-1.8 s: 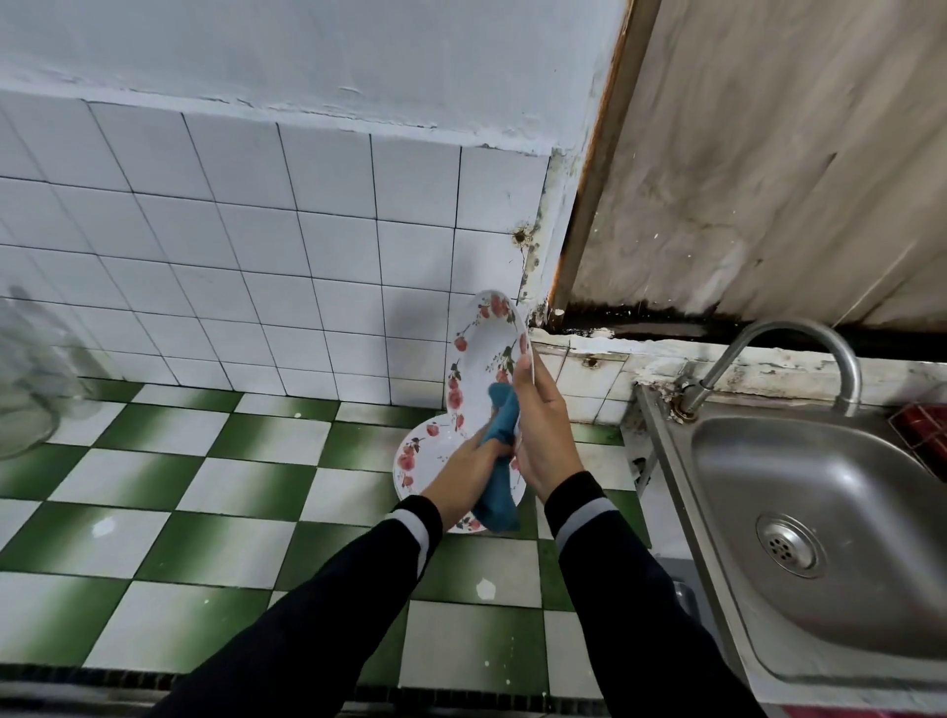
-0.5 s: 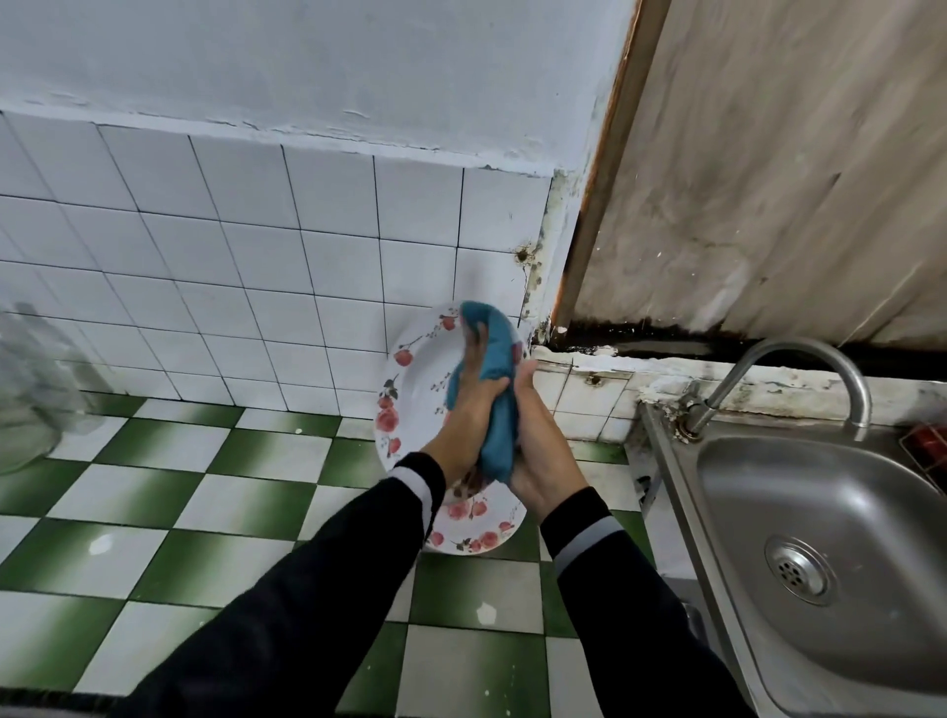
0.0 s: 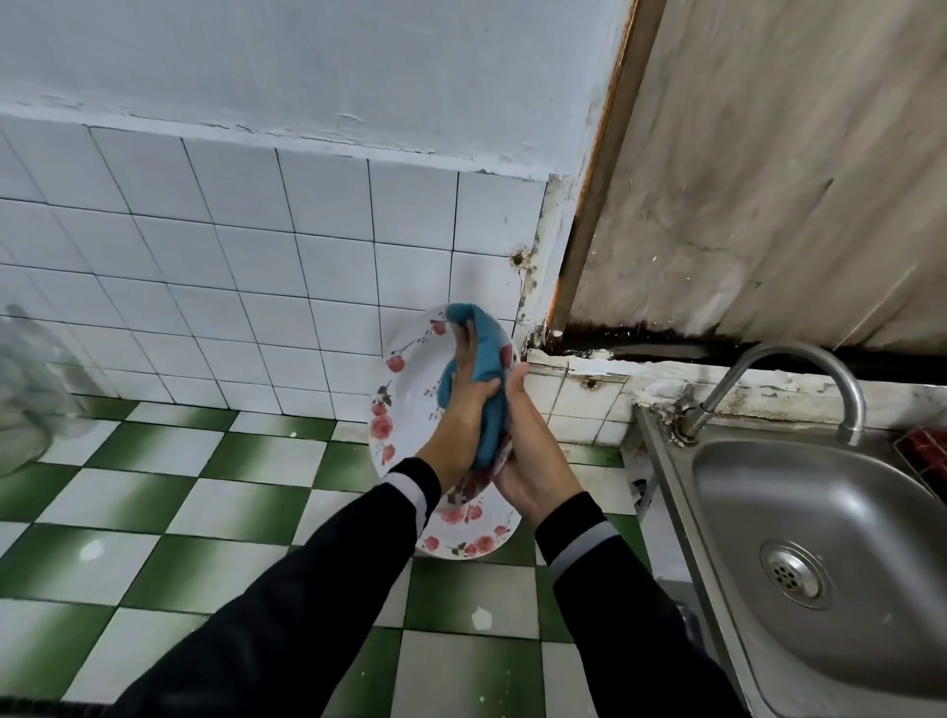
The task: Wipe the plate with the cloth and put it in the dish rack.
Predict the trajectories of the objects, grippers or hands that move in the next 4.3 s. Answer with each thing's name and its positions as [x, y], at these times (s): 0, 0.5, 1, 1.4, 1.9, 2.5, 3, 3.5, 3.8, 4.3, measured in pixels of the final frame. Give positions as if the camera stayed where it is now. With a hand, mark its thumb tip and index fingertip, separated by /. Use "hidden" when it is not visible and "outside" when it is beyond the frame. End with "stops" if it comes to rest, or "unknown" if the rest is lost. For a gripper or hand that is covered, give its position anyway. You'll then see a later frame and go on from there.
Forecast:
blue cloth: [482, 378] [470, 405] [497, 464] [460, 454] [418, 440] [481, 420] [440, 468] [458, 434] [458, 404] [599, 461]
white plate with red roses: [436, 403] [449, 413] [482, 380] [493, 388] [483, 392] [480, 384] [480, 412] [468, 394] [489, 394] [682, 466]
left hand: [504, 377]/[492, 355] [481, 406]/[462, 356] [506, 465]/[521, 428] [471, 486]/[474, 430] [434, 406]/[428, 388] [492, 405]/[470, 356] [430, 420]/[446, 432] [468, 472]/[473, 403] [458, 410]/[460, 374] [608, 411]/[599, 386]
right hand: [518, 363]/[475, 363] [512, 367]/[476, 372] [542, 347]/[519, 349] [554, 347]/[524, 356] [551, 417]/[526, 449] [504, 382]/[476, 381] [534, 377]/[510, 374] [509, 379]/[498, 377] [526, 374]/[519, 378] [745, 497]/[728, 495]

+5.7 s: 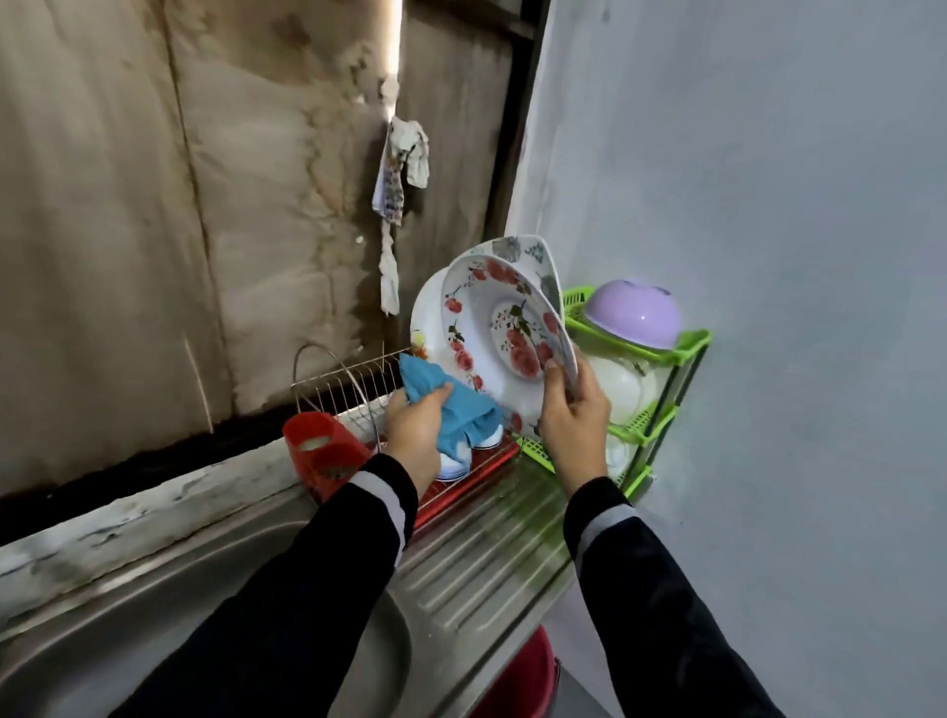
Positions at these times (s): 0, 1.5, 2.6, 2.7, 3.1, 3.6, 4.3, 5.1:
blue cloth: [456, 407] [412, 381] [426, 453] [414, 484] outside outside hidden hidden
white plate with red roses: [507, 340] [453, 329] [451, 348] [451, 348] [451, 348] hidden hidden hidden
left hand: [450, 386]/[444, 386] [402, 369]/[395, 371] [424, 435]/[405, 432] [416, 468]/[394, 459] outside outside unknown
right hand: [551, 366]/[551, 334] [485, 326]/[477, 300] [462, 404]/[455, 375] [447, 430]/[438, 398] [228, 677]/[214, 597] outside outside outside

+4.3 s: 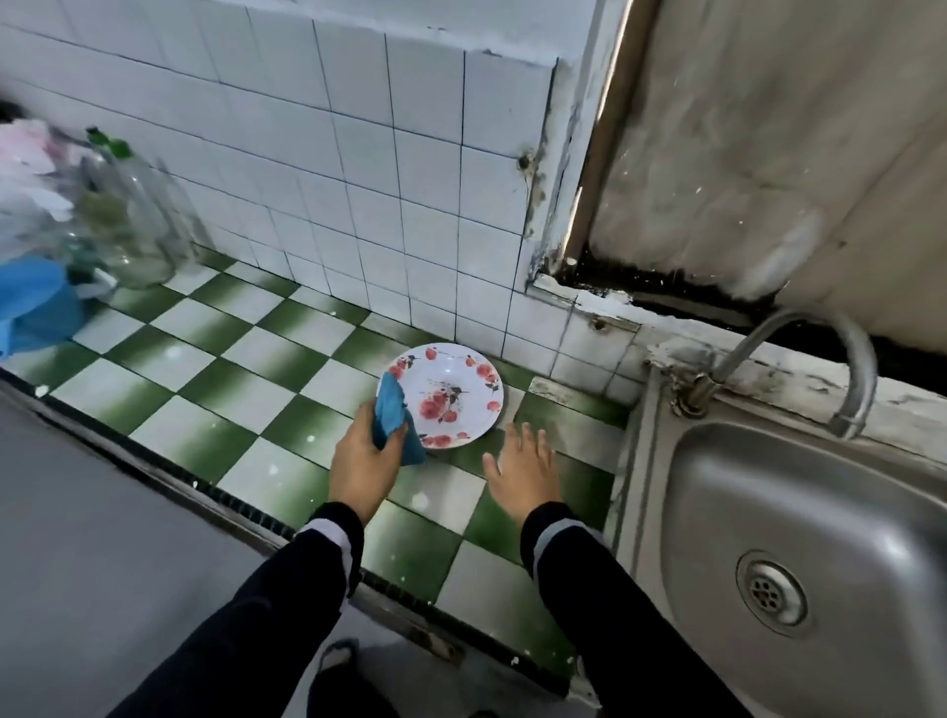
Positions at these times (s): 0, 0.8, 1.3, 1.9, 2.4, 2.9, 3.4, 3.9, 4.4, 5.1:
blue cloth: [392, 415] [367, 363] [360, 364] [350, 364] [356, 365] [352, 386] [366, 359] [427, 343] [421, 335] [399, 359]
white plate with red roses: [441, 395] [445, 397] [445, 402] [455, 400] [456, 398] [466, 396] [439, 346] [410, 323] [398, 312] [428, 310]
left hand: [399, 424]/[390, 406] [368, 370]/[369, 352] [362, 367]/[361, 351] [353, 367]/[352, 352] [358, 363]/[356, 350] [347, 356]/[355, 367] [371, 341]/[379, 347] [442, 325]/[458, 306] [436, 312]/[459, 311] [396, 390]/[424, 332]
right hand: [488, 451]/[513, 421] [471, 422]/[482, 437] [473, 426]/[488, 432] [485, 416]/[518, 413] [484, 409]/[517, 406] [484, 387]/[493, 385] [448, 311]/[462, 330] [443, 287]/[445, 299] [449, 284]/[439, 289] [460, 266]/[465, 297]

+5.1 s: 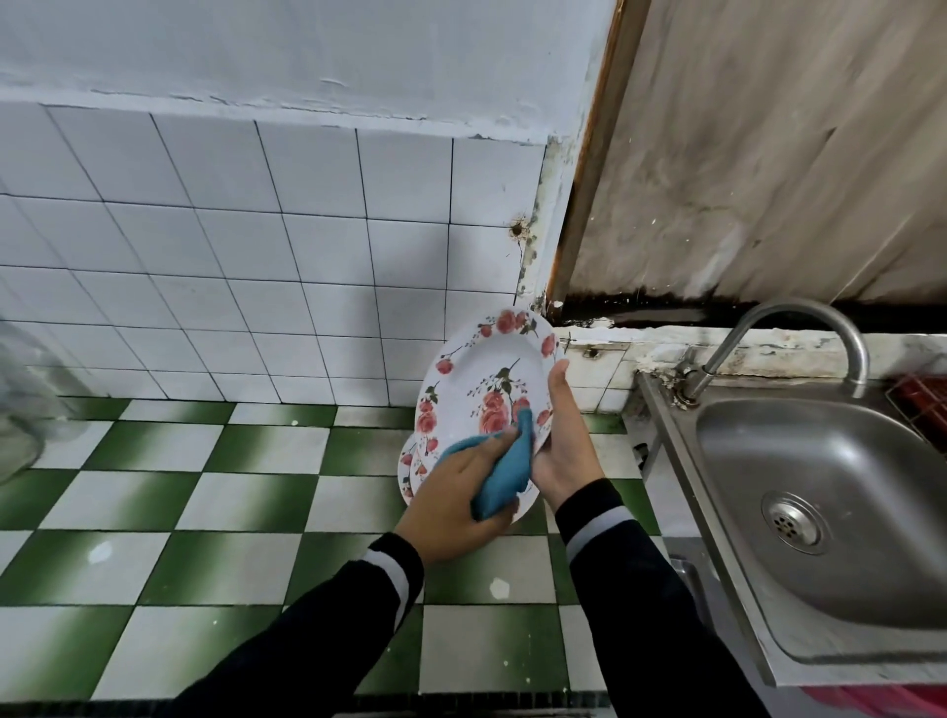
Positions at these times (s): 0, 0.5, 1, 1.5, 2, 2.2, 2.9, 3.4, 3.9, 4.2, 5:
blue cloth: [503, 466] [466, 447] [435, 438] [466, 411] [452, 416] [471, 446] [452, 400] [497, 416] [756, 456] outside outside
white plate with red roses: [485, 400] [513, 432] [492, 386] [489, 435] [481, 445] [505, 422] [504, 394] [580, 424] outside outside outside
left hand: [517, 501]/[516, 428] [465, 457]/[476, 437] [415, 405]/[428, 404] [471, 373]/[467, 363] [449, 376]/[457, 383] [458, 410]/[456, 405] [448, 412]/[452, 367] [492, 379]/[489, 367] [779, 409]/[759, 415] outside outside
right hand: [550, 355]/[517, 375] [604, 395]/[552, 409] [574, 393]/[556, 382] [502, 370]/[470, 390] [536, 377]/[503, 396] [570, 377]/[546, 380] [557, 372]/[530, 388] [642, 431]/[650, 411] outside outside outside

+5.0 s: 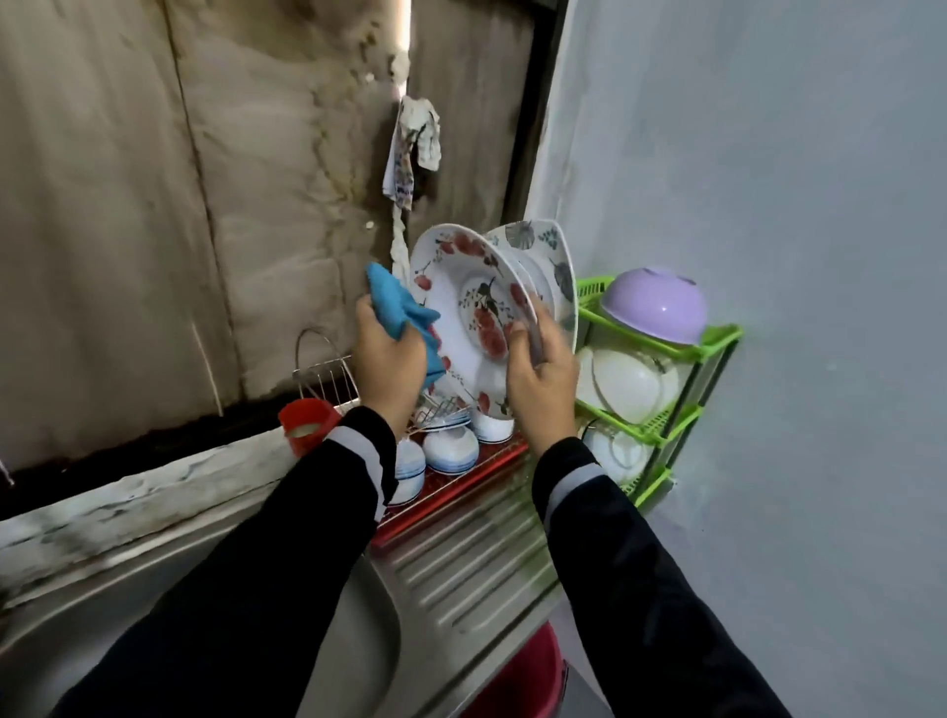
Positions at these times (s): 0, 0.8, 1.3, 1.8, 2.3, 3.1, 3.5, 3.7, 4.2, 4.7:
blue cloth: [404, 317] [398, 335] [421, 353] outside hidden hidden hidden hidden outside outside
white plate with red roses: [472, 320] [417, 349] [428, 328] [459, 327] stops
left hand: [403, 326]/[389, 297] [396, 331]/[385, 320] [408, 336]/[403, 329] outside unknown
right hand: [518, 329]/[522, 287] [466, 321]/[461, 281] [467, 323]/[462, 295] [164, 570]/[148, 525] outside outside outside outside unknown

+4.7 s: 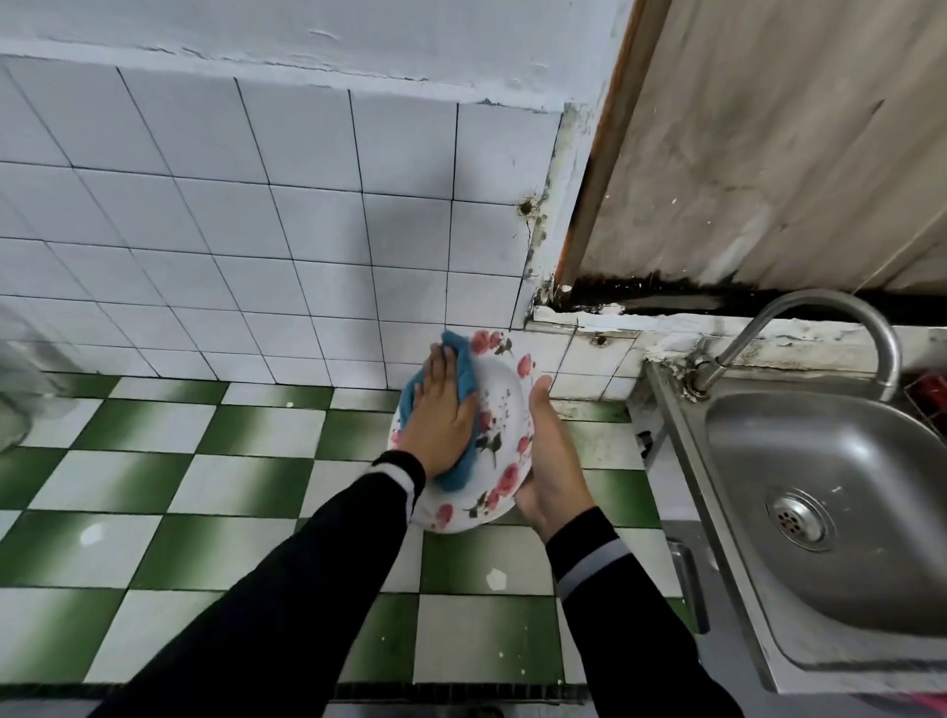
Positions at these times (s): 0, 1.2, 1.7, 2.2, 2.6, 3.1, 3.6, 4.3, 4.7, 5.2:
blue cloth: [451, 407] [401, 439] [454, 414] [456, 461] [402, 437] [476, 452] [650, 401] outside outside outside
white plate with red roses: [473, 426] [473, 404] [468, 386] [474, 401] [473, 413] [487, 405] [692, 355] outside outside outside
left hand: [469, 385]/[443, 349] [407, 397]/[400, 393] [472, 383]/[438, 342] [484, 502]/[481, 437] [405, 380]/[410, 387] [504, 495]/[518, 437] [635, 420]/[665, 369] outside outside outside
right hand: [538, 378]/[492, 378] [551, 416]/[523, 422] [483, 383]/[459, 380] [533, 359]/[510, 362] [529, 363]/[505, 369] [545, 360]/[519, 366] [821, 347]/[799, 350] outside outside outside

